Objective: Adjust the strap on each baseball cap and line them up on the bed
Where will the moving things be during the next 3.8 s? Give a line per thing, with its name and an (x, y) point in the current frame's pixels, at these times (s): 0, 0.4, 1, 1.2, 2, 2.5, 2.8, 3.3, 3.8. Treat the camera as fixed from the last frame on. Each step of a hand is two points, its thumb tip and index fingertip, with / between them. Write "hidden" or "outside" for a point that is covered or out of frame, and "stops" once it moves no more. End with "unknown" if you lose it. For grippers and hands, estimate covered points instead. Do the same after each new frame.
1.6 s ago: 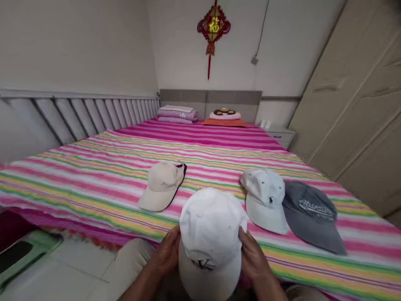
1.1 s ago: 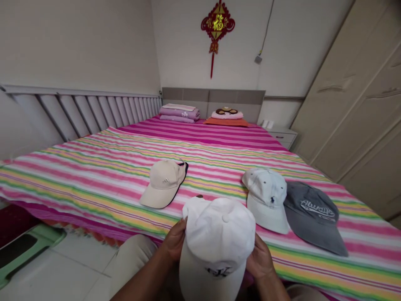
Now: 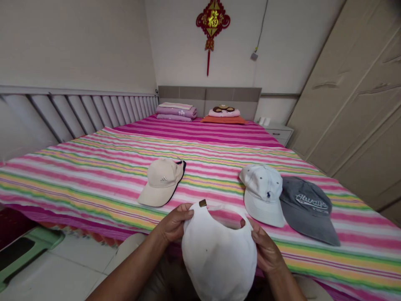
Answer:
white CK baseball cap: (219, 255) (225, 260) (209, 267) (208, 269) (206, 270) (207, 273) stops
left hand: (195, 213)/(202, 211) (201, 212)/(201, 212) (205, 212)/(204, 212) (204, 214)/(205, 215) (204, 219)/(205, 219) (210, 222)/(209, 217) (207, 230)/(210, 221) (210, 236)/(212, 222) (212, 234)/(212, 221)
right hand: (250, 235)/(242, 224) (264, 231)/(257, 233) (249, 217)/(243, 227) (235, 223)/(240, 235) (224, 223)/(230, 233) (222, 225)/(226, 235) (223, 225)/(228, 235) (223, 224)/(227, 235) (220, 226)/(221, 234)

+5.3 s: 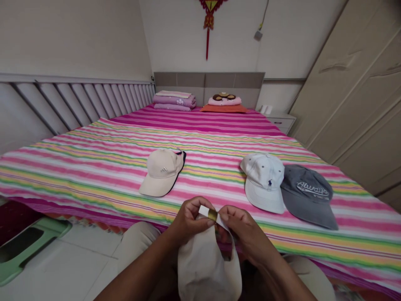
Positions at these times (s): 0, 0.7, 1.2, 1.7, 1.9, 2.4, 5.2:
white CK baseball cap: (207, 263) (206, 264) (206, 265) (206, 267) (206, 267) (206, 253) (225, 231)
left hand: (215, 223)/(211, 212) (213, 223)/(210, 213) (212, 225)/(210, 214) (209, 214)/(212, 217) (210, 217)/(209, 220) (198, 199)/(194, 203) (201, 209)/(215, 212)

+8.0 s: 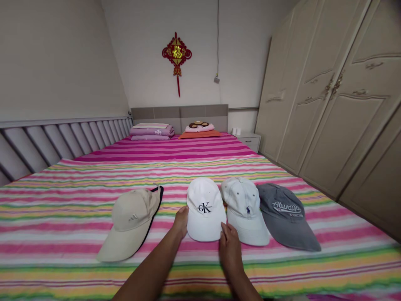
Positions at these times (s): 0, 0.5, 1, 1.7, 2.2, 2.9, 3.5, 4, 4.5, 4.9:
white CK baseball cap: (206, 208) (206, 210) (203, 214) (188, 226) stops
beige Adidas baseball cap: (130, 221) (130, 221) (130, 221) (130, 221) (130, 221) (127, 218) (175, 246) outside outside outside
left hand: (193, 205)/(192, 206) (193, 215)/(191, 207) (198, 243)/(193, 220) (196, 255)/(191, 232) (115, 265)/(115, 268) (118, 260)/(111, 260) outside/(161, 298) (134, 300)/(151, 292) outside/(161, 285) outside/(165, 271)
right hand: (223, 231)/(220, 222) (223, 231)/(220, 224) (209, 241)/(212, 234) (207, 248)/(210, 255) (206, 252)/(209, 260) (207, 262)/(208, 269) (205, 239)/(191, 227) (214, 256)/(207, 232) (236, 270)/(228, 254) (232, 281)/(225, 263)

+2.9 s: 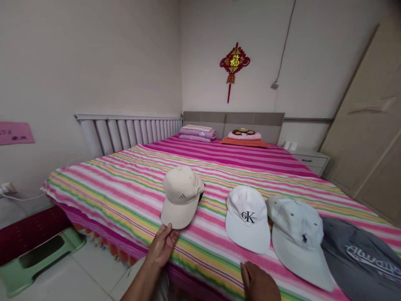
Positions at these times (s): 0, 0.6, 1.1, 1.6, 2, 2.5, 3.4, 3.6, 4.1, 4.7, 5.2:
beige Adidas baseball cap: (182, 196) (221, 233) (232, 284) (249, 291) (245, 296) outside outside outside outside stops
left hand: (174, 224)/(170, 222) (202, 274)/(203, 269) (192, 256)/(201, 258) (202, 269)/(213, 255) (204, 259)/(216, 247) (200, 244)/(203, 237) (221, 261)/(222, 255) (228, 262)/(226, 251) (236, 272)/(233, 263) (221, 261)/(222, 252) (217, 254)/(220, 249)
right hand: (244, 265)/(244, 273) (261, 236)/(243, 222) (269, 254)/(257, 233) (292, 281)/(279, 264) (281, 292)/(272, 272) outside (258, 266)/(250, 270) (240, 261)/(238, 274) (234, 264)/(237, 273) (241, 255)/(237, 272) (236, 263)/(244, 282)

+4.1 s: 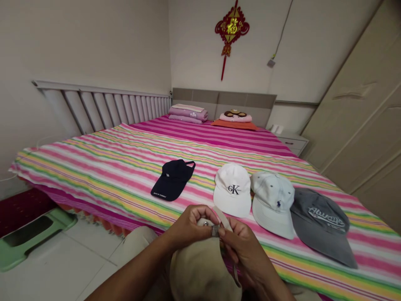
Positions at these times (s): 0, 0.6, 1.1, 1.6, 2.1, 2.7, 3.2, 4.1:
beige Adidas baseball cap: (203, 268) (201, 268) (201, 268) (201, 269) (201, 272) (201, 273) stops
left hand: (220, 231)/(217, 225) (207, 223)/(209, 217) (204, 218)/(207, 215) (204, 220)/(207, 216) (207, 226)/(210, 219) (209, 229)/(211, 220) (211, 233)/(213, 222) (210, 234)/(212, 223)
right hand: (219, 225)/(221, 232) (225, 218)/(221, 231) (221, 224)/(226, 238) (218, 226)/(222, 238) (216, 226)/(224, 241) (218, 225)/(222, 238) (218, 224)/(221, 238) (218, 235)/(222, 231)

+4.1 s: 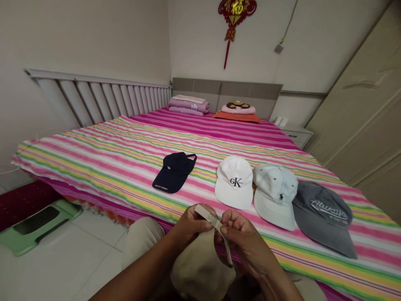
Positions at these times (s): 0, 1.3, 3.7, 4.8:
beige Adidas baseball cap: (202, 266) (201, 266) hidden (202, 208)

